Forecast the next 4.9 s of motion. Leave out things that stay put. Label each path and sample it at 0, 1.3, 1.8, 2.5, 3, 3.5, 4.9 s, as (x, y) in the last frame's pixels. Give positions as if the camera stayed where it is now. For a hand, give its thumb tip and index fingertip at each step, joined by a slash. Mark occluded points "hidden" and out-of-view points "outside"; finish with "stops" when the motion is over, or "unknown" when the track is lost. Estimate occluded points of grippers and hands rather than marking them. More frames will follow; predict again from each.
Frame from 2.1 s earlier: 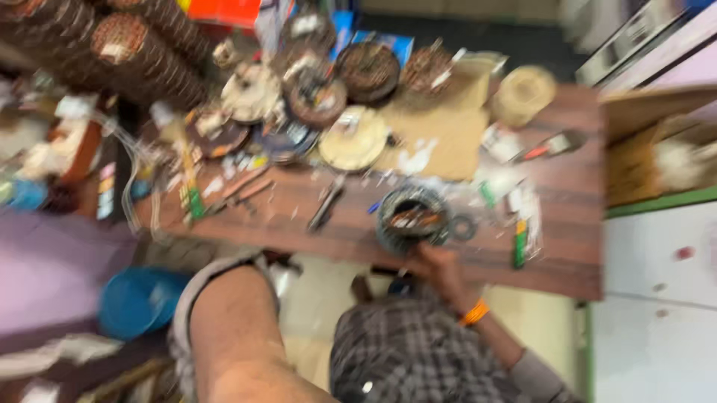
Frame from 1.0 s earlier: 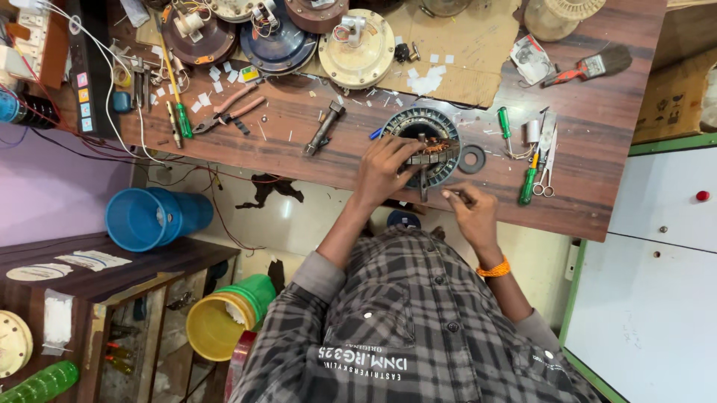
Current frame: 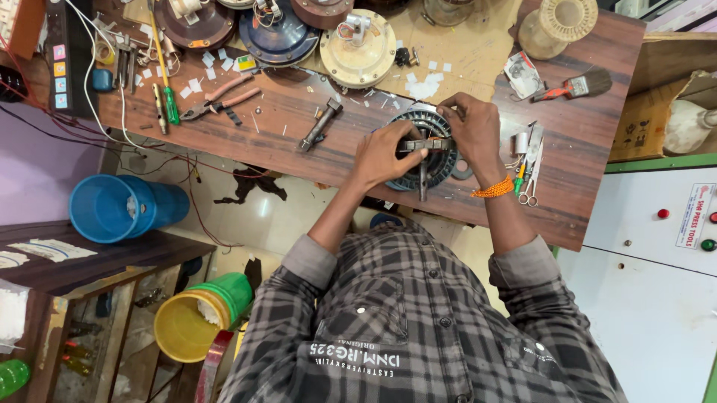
fan stator with copper windings and shaft: (425, 146) (425, 157) stops
thin dark wire-winding tube: (454, 110) (430, 201) (459, 179) (450, 122) (456, 128) (434, 183) (446, 119)
left hand: (424, 153)/(412, 139) (417, 161)/(418, 146) (418, 170)/(416, 148) (426, 162)/(412, 147) (433, 153)/(428, 142) (416, 154)/(425, 147) (431, 144)/(416, 145)
right hand: (439, 109)/(443, 107) (421, 196)/(422, 194) (445, 176)/(446, 172) (438, 124)/(444, 121) (444, 126)/(450, 124) (419, 179)/(423, 176) (433, 120)/(440, 117)

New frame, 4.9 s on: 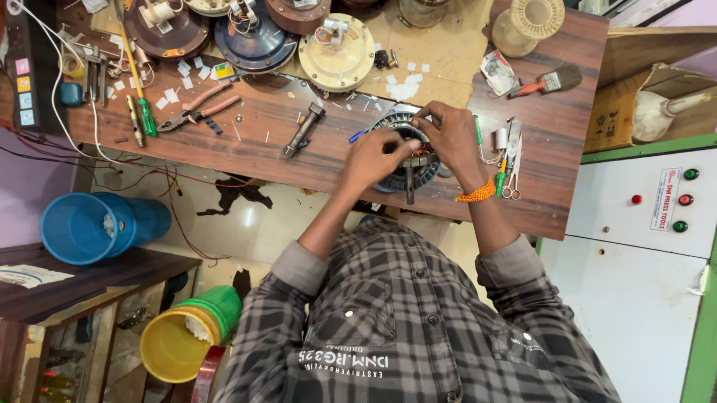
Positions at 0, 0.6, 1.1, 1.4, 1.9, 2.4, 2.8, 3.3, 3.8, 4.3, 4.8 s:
thin dark wire-winding tube: (428, 120) (422, 187) (410, 201) (429, 207) (450, 173) (441, 127) (441, 133) (421, 192) (462, 188) (436, 132) (420, 119)
left hand: (415, 144)/(400, 147) (399, 157)/(402, 149) (400, 160)/(407, 148) (402, 172)/(407, 152) (405, 175)/(410, 153) (406, 167)/(405, 145) (416, 146)/(418, 135) (399, 155)/(410, 145) (405, 172)/(406, 149) (400, 168)/(396, 149) (402, 141)/(395, 132)
right hand: (415, 121)/(422, 118) (407, 184)/(412, 182) (396, 197)/(398, 194) (416, 205)/(416, 206) (433, 171)/(430, 167) (425, 124)/(424, 122) (425, 132)/(431, 132) (404, 188)/(409, 188) (447, 183)/(447, 177) (423, 129)/(424, 125) (410, 122)/(415, 115)

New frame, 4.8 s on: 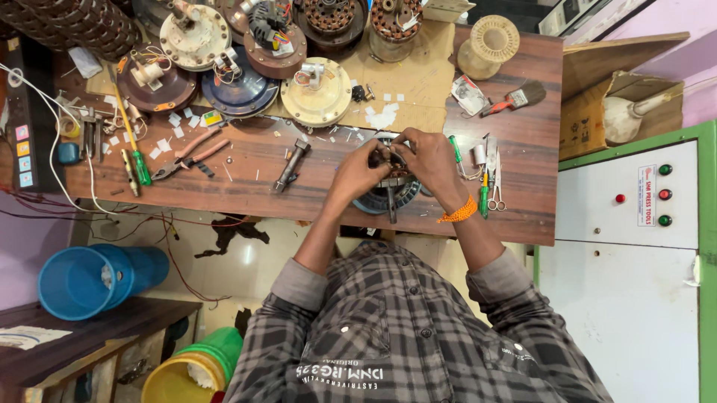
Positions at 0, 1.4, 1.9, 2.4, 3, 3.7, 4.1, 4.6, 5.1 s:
thin dark wire-winding tube: (403, 144) (429, 181) (413, 145) (415, 169) (440, 213) (420, 154) (417, 161) (415, 212) (436, 222)
left hand: (389, 166)/(382, 159) (391, 196)/(390, 174) (399, 193)/(388, 176) (395, 174)/(401, 166) (401, 204)/(392, 178) (405, 187)/(387, 171) (396, 172)/(400, 164) (388, 179)/(397, 172) (399, 201)/(394, 176)
right hand: (394, 148)/(398, 142) (413, 178)/(417, 175) (401, 143)/(408, 142) (403, 171)/(406, 168) (427, 210)/(426, 205) (407, 153)/(407, 149) (402, 162)/(407, 157) (401, 209)/(403, 206) (422, 221)/(420, 218)

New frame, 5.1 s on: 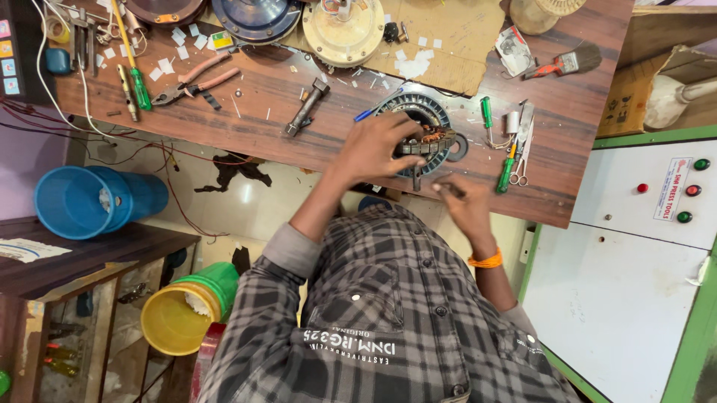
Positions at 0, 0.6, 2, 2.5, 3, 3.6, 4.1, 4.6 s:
thin dark wire-winding tube: (451, 189) (456, 126) (422, 179) (473, 173) (448, 135) (456, 127) (446, 94) (428, 167)
left hand: (417, 163)/(416, 134) (416, 154)/(417, 131) (408, 139)/(416, 131) (414, 158)/(412, 134) (414, 157)/(409, 132) (418, 153)/(410, 133) (425, 135)/(407, 131) (401, 140)/(408, 135)
right hand: (436, 186)/(435, 182) (437, 123)/(438, 121) (414, 176)/(411, 170) (458, 169)/(457, 164) (430, 135)/(434, 132) (436, 130)/(438, 131) (433, 93)/(439, 91) (413, 166)/(417, 162)

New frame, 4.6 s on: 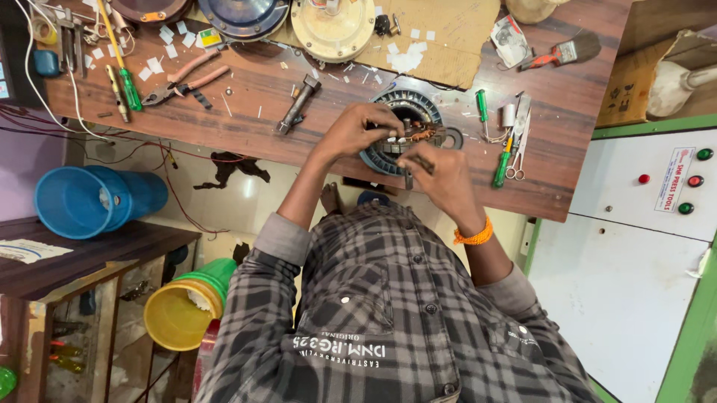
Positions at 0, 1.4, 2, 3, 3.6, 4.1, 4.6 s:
thin dark wire-winding tube: (419, 163) (440, 100) (428, 125) (451, 152) (431, 96) (424, 168) (421, 182)
left hand: (392, 136)/(399, 131) (406, 151)/(401, 125) (406, 127)/(412, 117) (406, 152)/(405, 127) (416, 122)/(410, 109) (400, 134)/(409, 124) (401, 142)/(406, 127)
right hand: (405, 162)/(408, 158) (426, 101)/(428, 98) (413, 125)/(416, 119) (436, 142)/(439, 141) (419, 95)/(428, 92) (409, 163)/(410, 158) (412, 181)/(411, 176)

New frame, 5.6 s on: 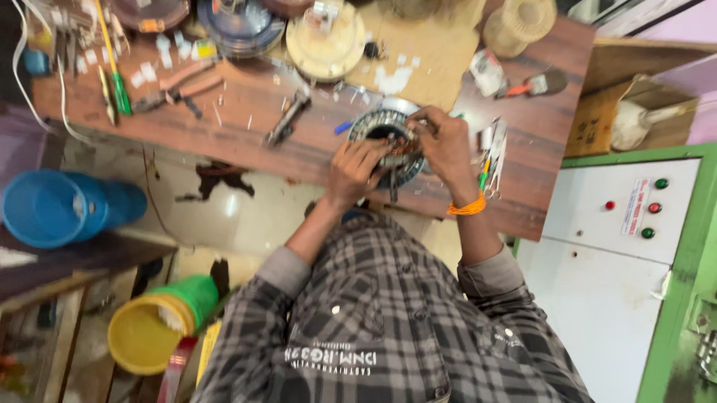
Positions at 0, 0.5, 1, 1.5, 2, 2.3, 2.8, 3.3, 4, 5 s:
thin dark wire-winding tube: (426, 125) (412, 116) (403, 180) (441, 194) (429, 143) (422, 125) (403, 178) (396, 198) (442, 181) (415, 157)
left hand: (386, 165)/(387, 146) (397, 143)/(387, 126) (385, 155)/(392, 149) (397, 177)/(396, 150) (393, 171)/(394, 147) (403, 153)/(387, 145) (386, 153)/(392, 147) (389, 152)/(397, 146) (391, 172)/(393, 150) (391, 152)/(395, 144)
right hand: (410, 125)/(413, 120) (400, 114)/(405, 110) (387, 181)/(394, 176) (427, 189)/(425, 185) (414, 141)/(417, 137) (409, 122)/(415, 119) (389, 179)/(395, 174) (387, 193)/(387, 189) (422, 180)/(419, 178) (399, 159)/(405, 156)

